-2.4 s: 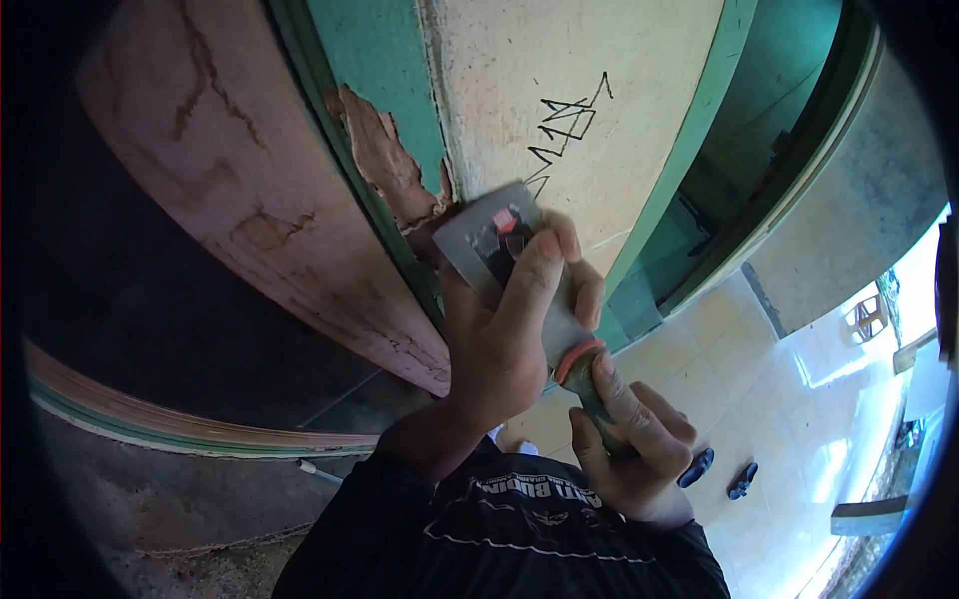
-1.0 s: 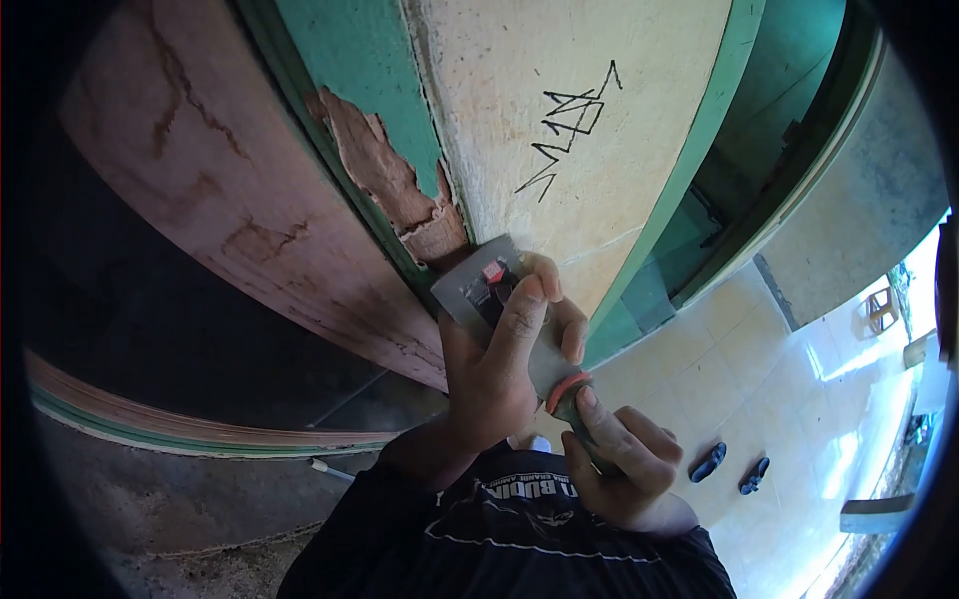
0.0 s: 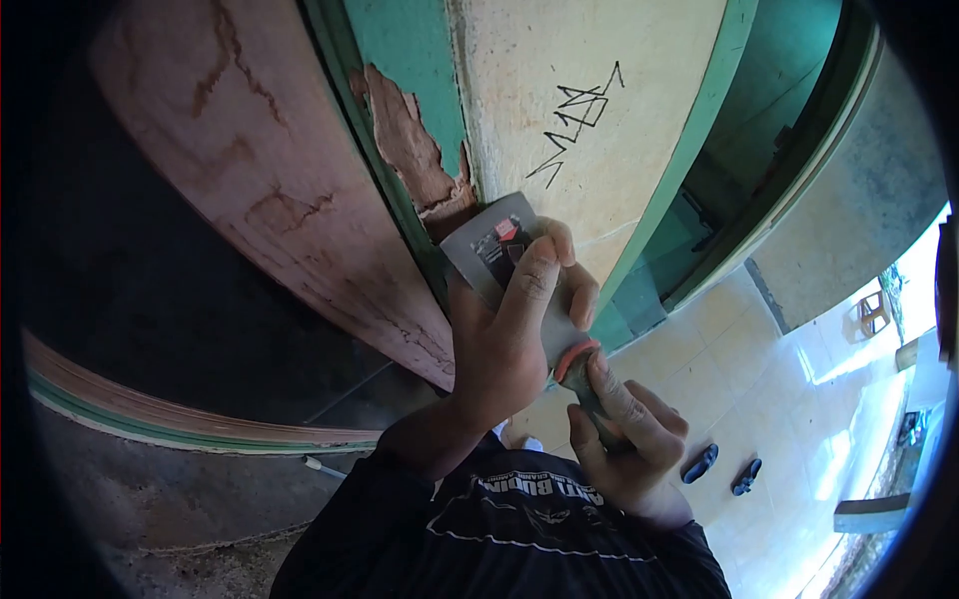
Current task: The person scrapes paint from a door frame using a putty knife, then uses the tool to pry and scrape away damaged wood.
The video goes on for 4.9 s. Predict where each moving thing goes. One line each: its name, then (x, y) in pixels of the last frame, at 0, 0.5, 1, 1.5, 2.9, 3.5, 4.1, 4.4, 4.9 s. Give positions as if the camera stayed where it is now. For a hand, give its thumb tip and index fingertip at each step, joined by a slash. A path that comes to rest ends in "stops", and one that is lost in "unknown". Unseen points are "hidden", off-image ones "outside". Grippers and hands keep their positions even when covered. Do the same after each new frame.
putty knife with orange and grey handle: (548, 320) (554, 309) (615, 391) (603, 392) (553, 340) (557, 334) (562, 331) stops
left hand: (560, 244)/(573, 260) (565, 221)/(579, 237) (601, 323)/(595, 327) (545, 378)/(547, 327) (555, 265)/(571, 296) (558, 260)/(571, 292) (563, 258)/(576, 288) (565, 257)/(577, 287) (567, 247)/(580, 276)
right hand: (584, 416)/(593, 356) (578, 399)/(601, 339) (646, 422)/(585, 425) (619, 456)/(638, 412) (552, 410)/(572, 352) (575, 411)/(583, 350) (577, 409)/(588, 351) stops

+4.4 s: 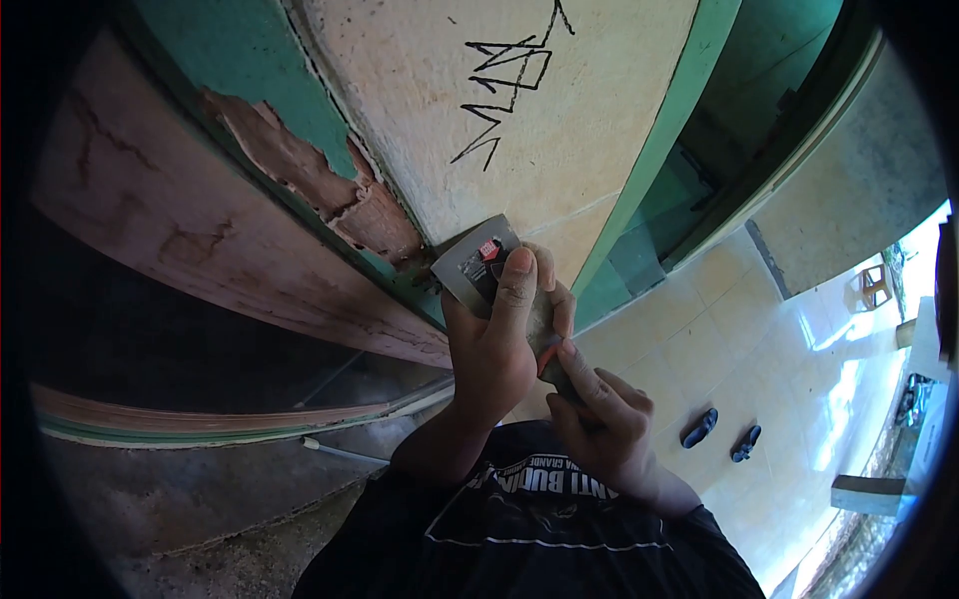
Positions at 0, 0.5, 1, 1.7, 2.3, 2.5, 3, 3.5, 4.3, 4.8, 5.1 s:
left hand: (521, 247)/(540, 279) (520, 238)/(540, 268) (519, 239)/(536, 278) (524, 236)/(547, 270) (529, 231)/(550, 268) (524, 238)/(544, 273) (529, 230)/(552, 266) (520, 238)/(545, 272) (531, 235)/(551, 267) (521, 239)/(542, 272) (522, 227)/(543, 268)
right hand: (550, 400)/(558, 343) (550, 401)/(561, 343) (564, 402)/(564, 338) (567, 404)/(569, 339) (569, 403)/(572, 338) (574, 408)/(574, 341) (575, 406)/(575, 338) (575, 407)/(574, 341) (563, 403)/(577, 337) (570, 408)/(571, 339) (561, 409)/(572, 340)

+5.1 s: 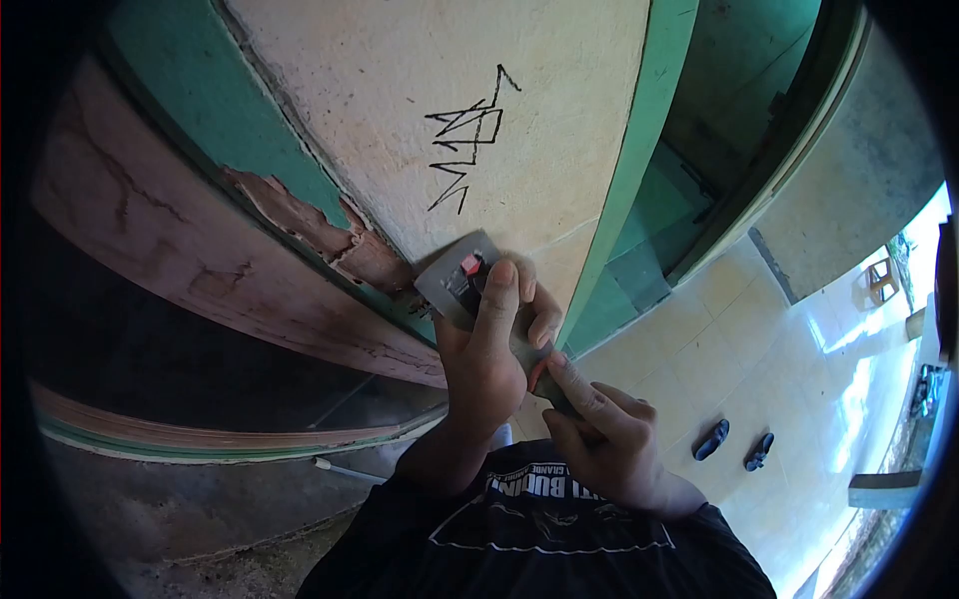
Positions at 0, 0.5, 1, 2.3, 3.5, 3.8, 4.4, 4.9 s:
putty knife with orange and grey handle: (518, 340) (518, 341) (519, 333) (537, 367) (511, 354) stops
left hand: (497, 258)/(520, 293) (495, 260)/(523, 298) (502, 244)/(527, 284) (508, 302)/(533, 319) (484, 288)/(507, 306) stops
right hand: (547, 421)/(552, 357) (548, 418)/(553, 357) (547, 413)/(555, 349) (598, 406)/(559, 357) (570, 404)/(544, 346) (569, 403)/(543, 345) (578, 398)/(548, 344) (578, 401)/(546, 339)

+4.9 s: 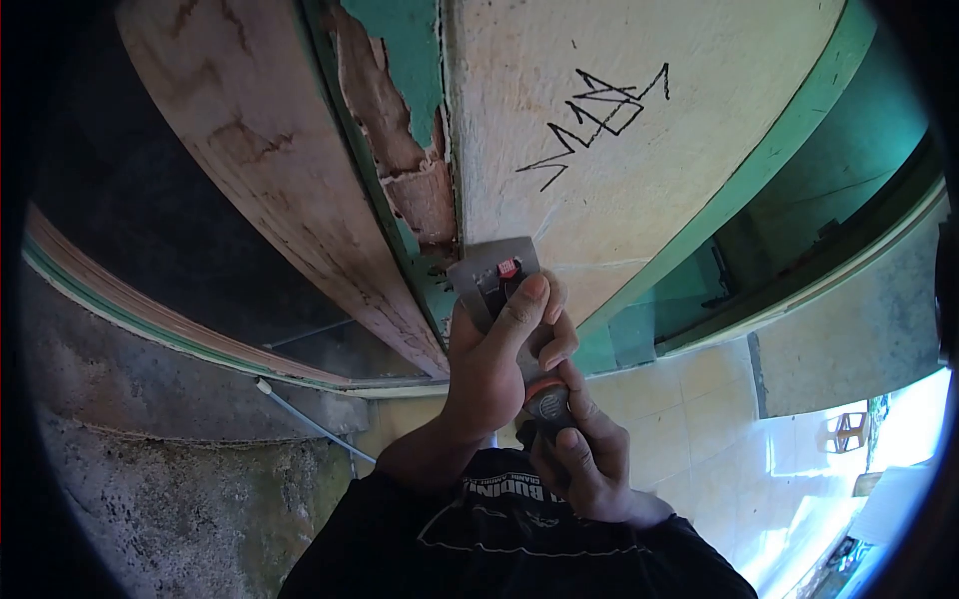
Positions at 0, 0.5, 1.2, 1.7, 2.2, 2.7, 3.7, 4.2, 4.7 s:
left hand: (534, 277)/(544, 312) (538, 271)/(552, 309) (537, 280)/(550, 311) (546, 274)/(556, 301) (547, 261)/(558, 296) (543, 269)/(555, 300) stops

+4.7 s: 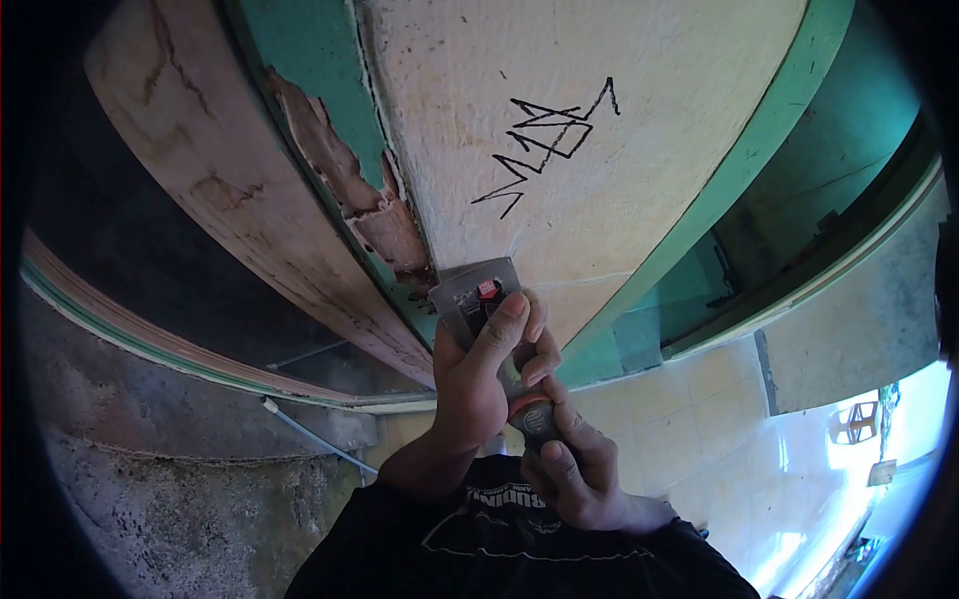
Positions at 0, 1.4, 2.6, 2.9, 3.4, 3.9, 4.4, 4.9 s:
left hand: (513, 293)/(527, 320) (513, 292)/(532, 322) (519, 277)/(536, 313) (520, 276)/(537, 310) (517, 271)/(533, 307) (523, 272)/(538, 303) (497, 308)/(509, 334) (501, 301)/(513, 326)
right hand: (549, 441)/(546, 371) (567, 450)/(556, 372) (568, 452)/(552, 372) (567, 452)/(550, 371) (565, 448)/(553, 368) (571, 449)/(556, 366) (540, 443)/(533, 381) (548, 450)/(536, 382)

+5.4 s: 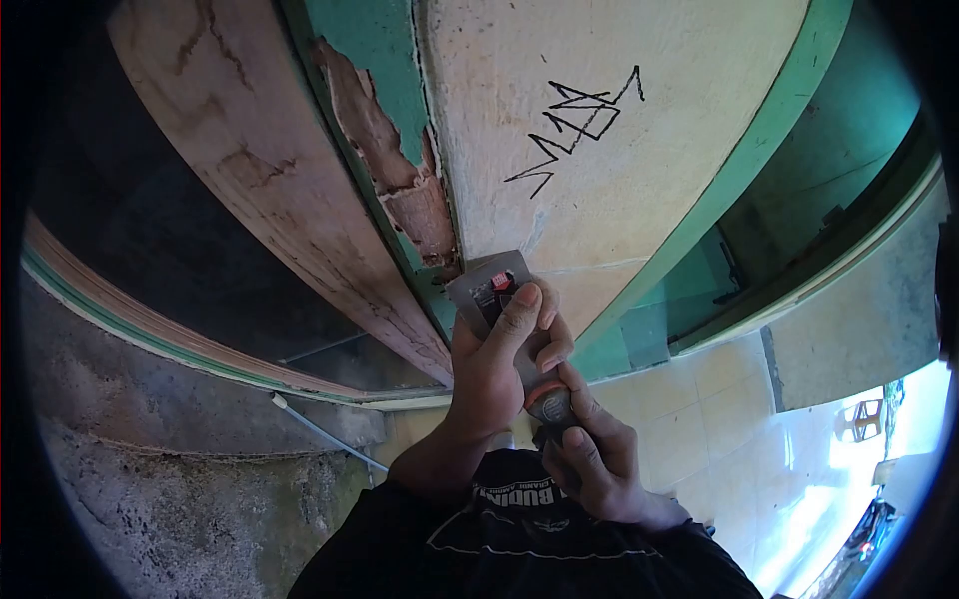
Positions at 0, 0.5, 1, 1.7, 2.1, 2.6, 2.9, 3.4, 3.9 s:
putty knife with orange and grey handle: (526, 361) (531, 360) (533, 358) (534, 357) (534, 360) (535, 360) (539, 358) (548, 358) (546, 366)
left hand: (527, 286)/(540, 310) (527, 276)/(542, 311) (529, 276)/(544, 309) (531, 285)/(547, 316) (530, 272)/(546, 305) (534, 273)/(550, 308) (534, 271)/(551, 307) (539, 262)/(549, 301) (535, 275)/(553, 303)
right hand: (572, 430)/(562, 364) (578, 428)/(563, 361) (581, 434)/(567, 362) (583, 433)/(569, 360) (585, 436)/(571, 362) (583, 433)/(566, 361) (584, 431)/(569, 362) (599, 427)/(580, 350) (600, 447)/(578, 369)

